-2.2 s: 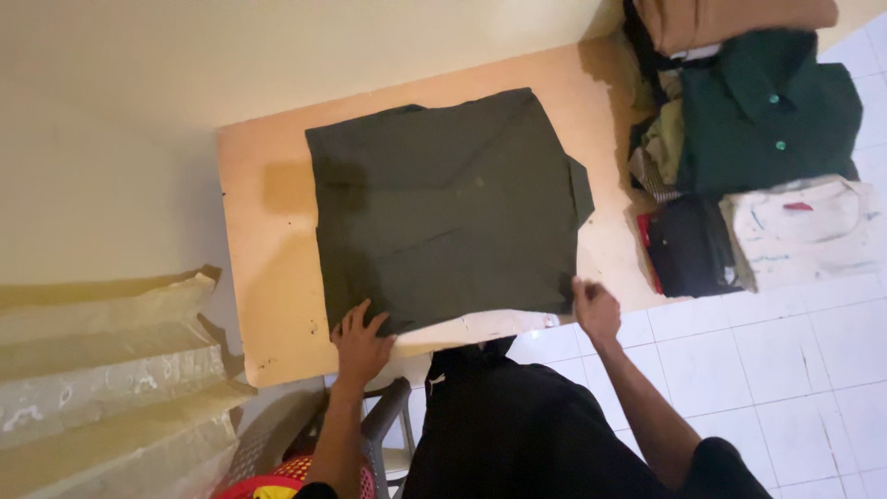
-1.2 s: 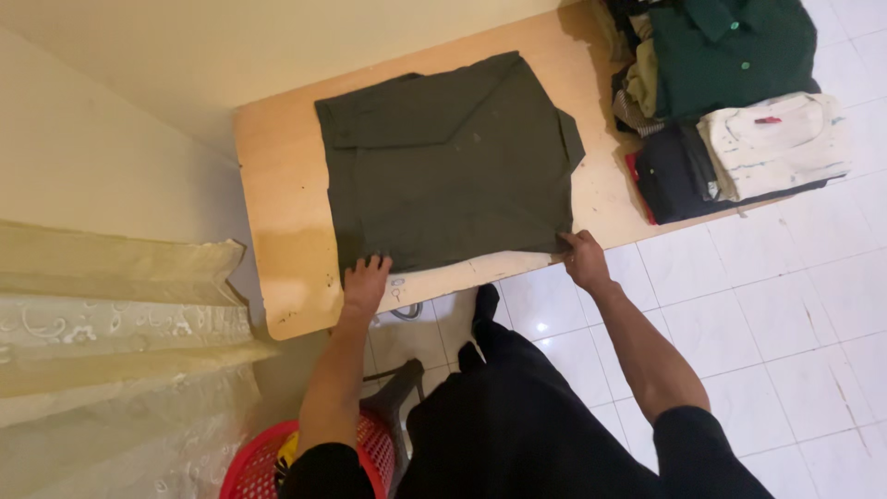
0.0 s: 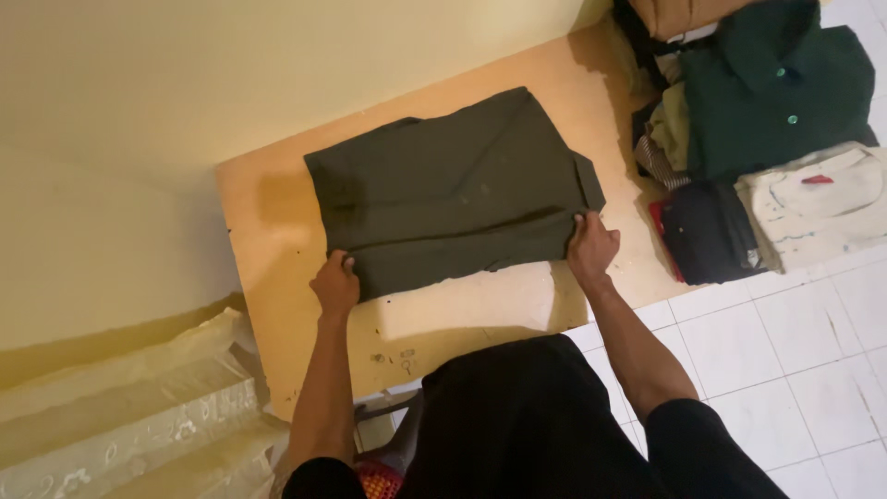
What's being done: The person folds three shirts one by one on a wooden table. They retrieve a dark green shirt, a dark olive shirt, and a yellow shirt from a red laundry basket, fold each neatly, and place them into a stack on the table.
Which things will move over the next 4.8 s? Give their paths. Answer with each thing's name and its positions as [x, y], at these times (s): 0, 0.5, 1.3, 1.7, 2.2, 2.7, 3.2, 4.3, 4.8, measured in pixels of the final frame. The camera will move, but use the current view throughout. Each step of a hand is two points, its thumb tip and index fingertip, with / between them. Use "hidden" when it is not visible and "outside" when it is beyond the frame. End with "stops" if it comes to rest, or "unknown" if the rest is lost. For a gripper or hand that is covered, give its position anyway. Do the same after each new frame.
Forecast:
dark olive collared shirt: [450, 198] [447, 199] [450, 190] [443, 215] [479, 248] [474, 252] [471, 257] [476, 280] [476, 278]
left hand: [349, 263]/[347, 261] [352, 261]/[348, 262] [444, 269]/[442, 242] [442, 303]/[426, 277] [448, 344]/[450, 320] [381, 225]/[371, 200] [379, 220]/[378, 199] [374, 275]/[381, 267] [376, 275]/[380, 267]
right hand: [578, 222]/[581, 228] [563, 208]/[569, 215] [488, 257]/[508, 215] [496, 246]/[504, 207] [536, 296]/[548, 260] [532, 212]/[534, 200] [524, 168]/[506, 147] [570, 230]/[563, 223] [567, 238]/[562, 229]

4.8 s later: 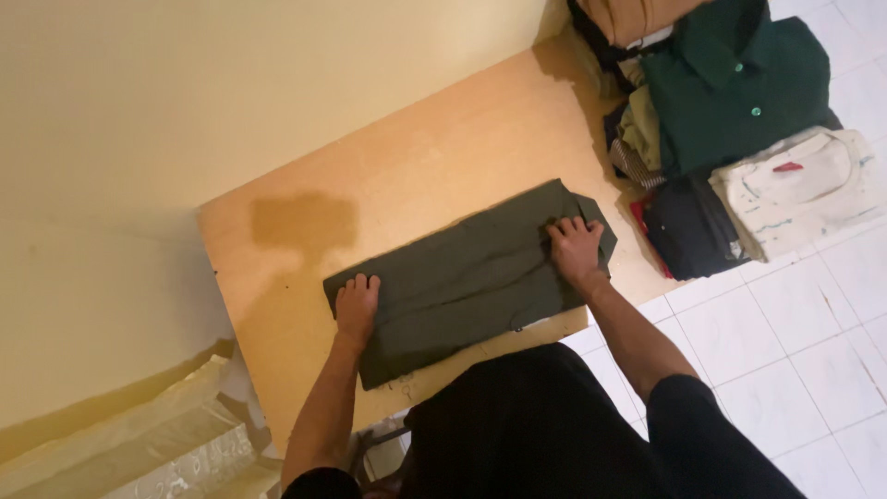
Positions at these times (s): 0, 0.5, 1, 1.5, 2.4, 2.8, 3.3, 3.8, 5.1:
dark olive collared shirt: [468, 286] [469, 280] [470, 278] [463, 224] [469, 254] [470, 243] [466, 226] [462, 218] [483, 235]
left hand: [370, 292]/[372, 284] [423, 267]/[420, 239] [417, 277]/[415, 250] [427, 300]/[421, 271] [410, 358]/[433, 342] [420, 321]/[415, 302] [406, 270]/[402, 272] [412, 288]/[415, 266] [421, 215]/[413, 207]
right hand: [554, 236]/[548, 228] [487, 254]/[498, 219] [496, 306]/[498, 266] [494, 209]/[474, 181] [536, 343]/[514, 326] [533, 318]/[540, 296] [523, 259]/[532, 264] [520, 268]/[511, 255] [518, 258]/[548, 227]

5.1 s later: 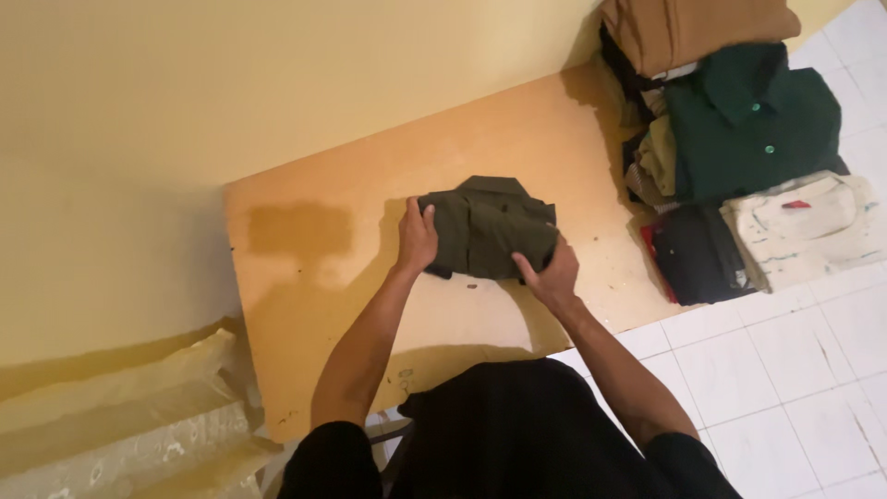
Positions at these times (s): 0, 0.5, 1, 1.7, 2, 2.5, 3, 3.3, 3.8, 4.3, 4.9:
dark olive collared shirt: [488, 231] [486, 222] [495, 225] [488, 249] [488, 244] [509, 281] [493, 286] [493, 290] [478, 251] [485, 244] [488, 255]
left hand: [431, 206]/[423, 199] [431, 193]/[420, 193] [454, 207]/[452, 192] [414, 271]/[398, 263] [459, 255]/[442, 253] [487, 231]/[486, 211] [426, 279]/[414, 270] [439, 298]/[426, 293] [421, 241]/[421, 233] [428, 219]/[432, 212] [436, 272]/[410, 269]
right hand: [519, 256]/[551, 230] [533, 199]/[551, 203] [534, 218]/[540, 208] [549, 274]/[548, 262] [532, 246]/[541, 218] [523, 305]/[521, 305] [531, 254]/[535, 240] [528, 243]/[525, 224] [532, 216]/[538, 215] [541, 216]/[547, 217] [545, 270]/[561, 264]

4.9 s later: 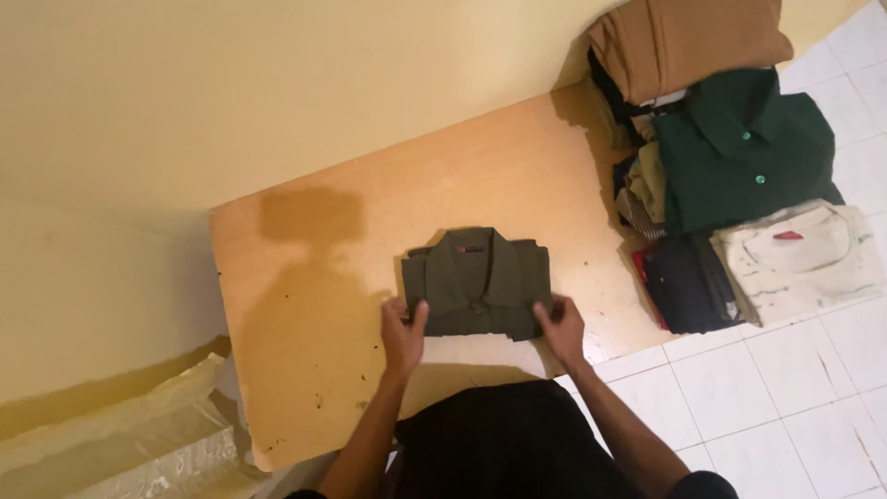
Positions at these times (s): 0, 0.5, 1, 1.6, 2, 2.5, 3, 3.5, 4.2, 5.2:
dark olive collared shirt: [477, 287] [474, 273] [486, 301] [569, 343] [700, 319] [820, 202] [757, 144] [744, 121] stops
left hand: [424, 303]/[399, 298] [416, 284]/[409, 292] [446, 307]/[446, 300] [515, 364]/[510, 333] [661, 356]/[647, 327] [809, 227]/[793, 218] [740, 146]/[702, 144] [725, 248]/[702, 244] outside outside
right hand: [536, 300]/[553, 293] [548, 289]/[552, 296] [538, 307]/[544, 309] [670, 357]/[657, 354] [867, 325]/[828, 318] outside [876, 118]/[857, 131] outside [770, 472]/[756, 466] outside

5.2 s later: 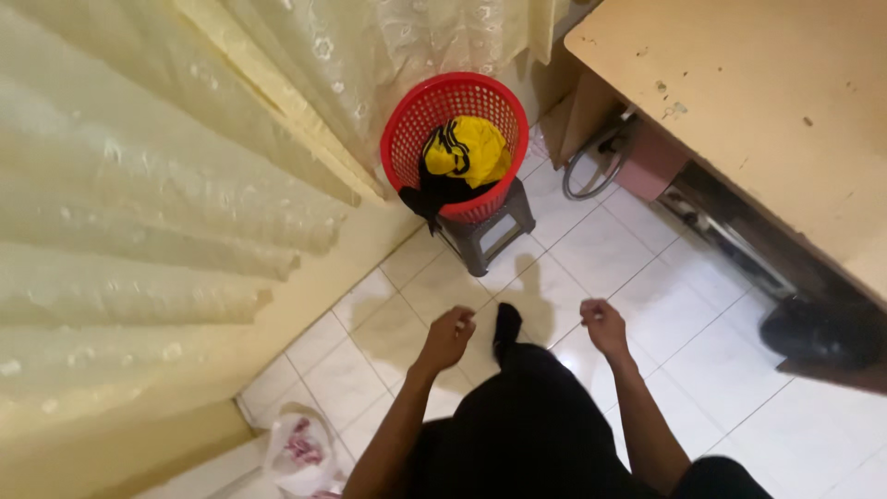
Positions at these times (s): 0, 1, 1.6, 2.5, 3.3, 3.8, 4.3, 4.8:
yellow T-shirt with black trim: [467, 150] [477, 147] [488, 136] [610, 130] [785, 175] outside outside outside
left hand: [472, 325]/[472, 315] [463, 163]/[471, 153] [501, 145]/[499, 134] [598, 104]/[606, 120] [805, 92]/[810, 92] outside outside outside
right hand: [580, 302]/[580, 303] [517, 188]/[523, 189] [518, 192]/[526, 194] [616, 139]/[634, 136] [836, 223]/[855, 217] [838, 66]/outside outside outside

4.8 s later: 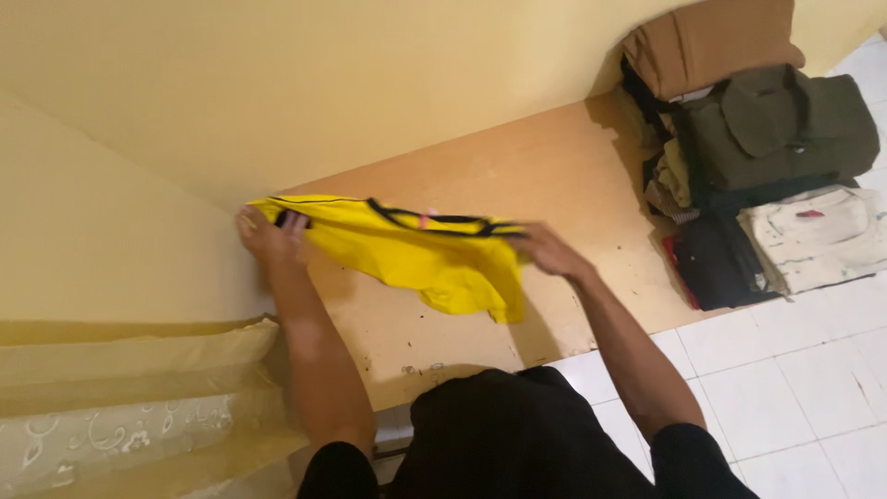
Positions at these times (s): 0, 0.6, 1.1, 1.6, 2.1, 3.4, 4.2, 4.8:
yellow T-shirt with black trim: [416, 252] [446, 228] [503, 241] [481, 243] [487, 259] stops
left hand: [248, 206]/[254, 204] [426, 55]/[427, 62] [489, 223]/[477, 194] [454, 290]/[438, 254] [428, 379]/[423, 360] [406, 329]/[400, 322] [398, 216]/[396, 194] [383, 226]/[382, 215]
right hand: [507, 240]/[495, 233] [569, 248]/[555, 236] [587, 294]/[621, 280] [582, 324]/[618, 305] [591, 344]/[622, 323] [589, 284]/[605, 283] [537, 178]/[522, 149] [546, 182]/[539, 173]

